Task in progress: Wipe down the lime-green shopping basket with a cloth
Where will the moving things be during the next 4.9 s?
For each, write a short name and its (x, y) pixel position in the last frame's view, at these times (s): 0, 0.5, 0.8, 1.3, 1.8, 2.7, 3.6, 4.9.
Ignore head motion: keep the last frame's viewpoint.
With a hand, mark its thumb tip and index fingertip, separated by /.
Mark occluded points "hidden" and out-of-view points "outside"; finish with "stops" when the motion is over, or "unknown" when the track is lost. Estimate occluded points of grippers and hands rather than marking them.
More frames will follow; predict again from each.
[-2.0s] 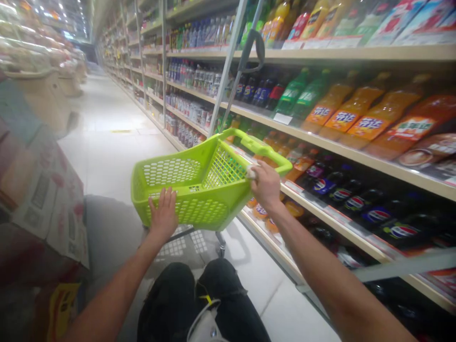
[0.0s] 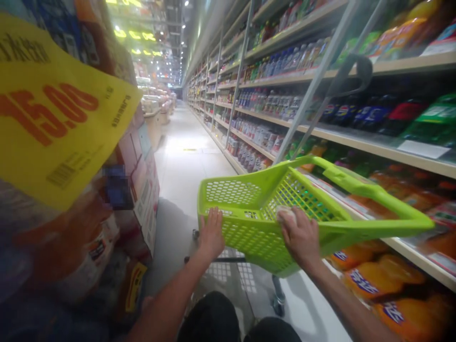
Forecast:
lime-green shopping basket cart: (269, 217) (272, 219) (275, 220) (277, 222) (286, 213) (280, 206) (279, 211) (283, 213)
small white cloth: (286, 218) (268, 208) (256, 219) (270, 222) (258, 219) (239, 213) (215, 207) (229, 212)
left hand: (219, 227)/(220, 204) (219, 229)/(220, 205) (220, 229)/(221, 206) (221, 228)/(222, 206) (256, 217)/(256, 202) (238, 211)/(241, 198) (218, 208)/(217, 194) (232, 213)/(232, 199)
right hand: (278, 216)/(274, 206) (266, 209)/(261, 197) (257, 212)/(252, 205) (276, 220)/(266, 210) (257, 229)/(254, 206) (274, 225)/(272, 205) (273, 228)/(271, 207) (280, 234)/(278, 213)

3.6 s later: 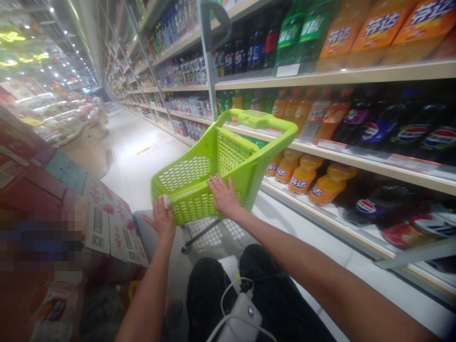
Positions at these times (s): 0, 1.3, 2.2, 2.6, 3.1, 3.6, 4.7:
lime-green shopping basket cart: (215, 174) (217, 175) (217, 177) (220, 179) (222, 180) (226, 179) (229, 177)
small white cloth: (167, 201) (180, 198) (211, 180) (255, 158) (267, 153) (211, 188) (189, 204)
left hand: (170, 200)/(164, 189) (182, 197)/(177, 186) (189, 205)/(183, 188) (193, 206)/(186, 188) (193, 207)/(187, 188) (177, 212)/(173, 195) (189, 224)/(185, 205)
right hand: (216, 190)/(208, 175) (221, 192)/(213, 176) (216, 180)/(208, 177) (256, 160)/(244, 153) (272, 151)/(261, 145) (214, 189)/(205, 184) (195, 206)/(186, 202)

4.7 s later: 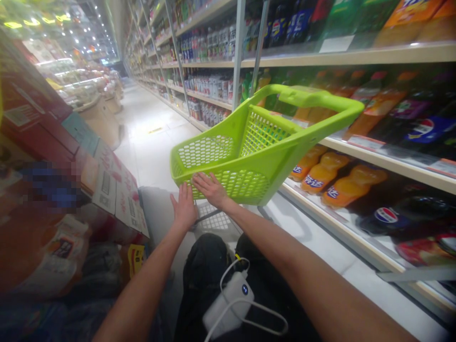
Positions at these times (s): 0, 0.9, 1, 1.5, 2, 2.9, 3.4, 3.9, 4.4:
small white cloth: (195, 179) (219, 182) (221, 174) (237, 181) (245, 169) (269, 162) (281, 164) (309, 140) (296, 149)
left hand: (192, 198)/(191, 180) (210, 196)/(213, 177) (212, 193)/(215, 174) (224, 189)/(228, 170) (236, 183)/(239, 163) (257, 175)/(263, 156) (272, 170)/(280, 149) (273, 167)/(279, 147) (260, 169)/(269, 151)
right hand: (201, 182)/(192, 177) (223, 183)/(215, 177) (225, 179)/(218, 171) (241, 181)/(234, 175) (249, 171)/(243, 164) (277, 164)/(269, 155) (291, 163)/(282, 154) (316, 143)/(310, 128) (301, 156)/(293, 142)

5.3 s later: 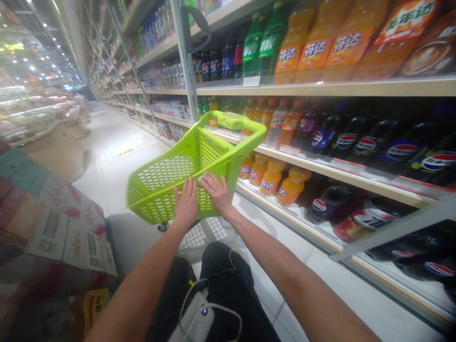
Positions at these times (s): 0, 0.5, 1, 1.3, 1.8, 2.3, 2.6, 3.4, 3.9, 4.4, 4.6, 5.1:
small white cloth: (203, 180) (192, 181) (179, 190) (174, 196) (160, 194) (144, 211) (143, 216) (175, 206) (182, 200) (200, 168) (204, 166) (212, 159)
left hand: (194, 193)/(195, 176) (185, 197)/(187, 179) (172, 207)/(173, 188) (165, 210)/(165, 191) (153, 214)/(152, 197) (139, 224)/(133, 205) (138, 224)/(132, 205) (160, 210)/(160, 191) (168, 204)/(168, 186) (162, 204)/(162, 185) stops
right hand: (206, 182)/(200, 176) (195, 182)/(189, 175) (186, 191)/(177, 186) (177, 197)/(170, 192) (164, 198)/(156, 193) (151, 211)/(143, 208) (147, 217)/(140, 214) (179, 204)/(171, 200) (187, 198)/(178, 194) (203, 170)/(194, 164) (206, 171)/(198, 162) (215, 162)/(207, 153)

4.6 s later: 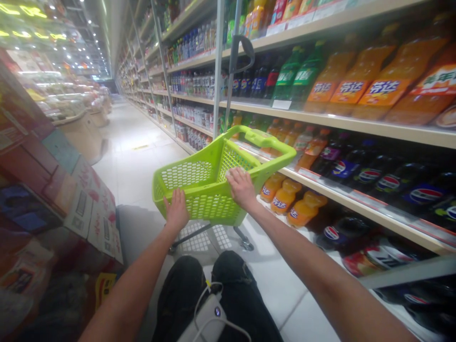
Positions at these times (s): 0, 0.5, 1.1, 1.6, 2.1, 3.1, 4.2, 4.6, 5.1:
lime-green shopping basket cart: (216, 181) (214, 181) (208, 178) (207, 177) (206, 177) (210, 183) (213, 185) stops
small white cloth: (230, 174) (239, 168) (211, 178) (216, 174) (196, 191) (209, 203) (216, 200) (196, 206) (196, 203)
left hand: (185, 202)/(183, 184) (186, 204)/(185, 185) (189, 203)/(186, 185) (176, 210)/(172, 192) (195, 213)/(189, 193) (197, 218)/(194, 197) (191, 217)/(192, 197) (191, 219)/(195, 200) (183, 219)/(186, 197)
right hand: (232, 179)/(226, 169) (241, 172)/(234, 162) (215, 179)/(209, 171) (219, 174)/(211, 169) (200, 190)/(192, 182) (213, 205)/(202, 196) (215, 205)/(209, 190) (201, 208)/(194, 195) (201, 207)/(196, 192)

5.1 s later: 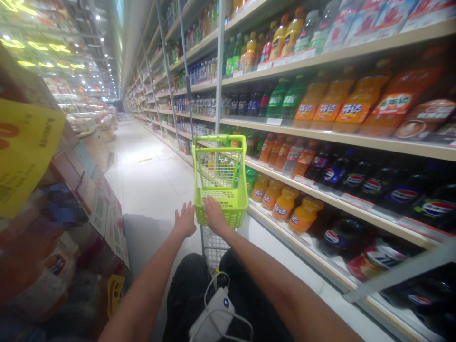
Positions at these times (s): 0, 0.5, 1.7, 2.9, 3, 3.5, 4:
lime-green shopping basket cart: (220, 185) (219, 183) (217, 182) (213, 186) (210, 181) (208, 185) (206, 186)
small white cloth: (204, 201) (205, 200) (221, 199) (228, 197) (224, 197) stops
left hand: (193, 216)/(195, 197) (196, 216)/(199, 197) (203, 215)/(204, 197) (197, 213)/(199, 194) (197, 212)/(198, 194) (108, 196)/(87, 192) (86, 188)/(75, 179)
right hand: (209, 205)/(204, 192) (209, 202)/(204, 191) (224, 201)/(218, 190) (227, 196)/(223, 186) (225, 197)/(220, 187) (225, 198)/(219, 190) (228, 200)/(220, 191)

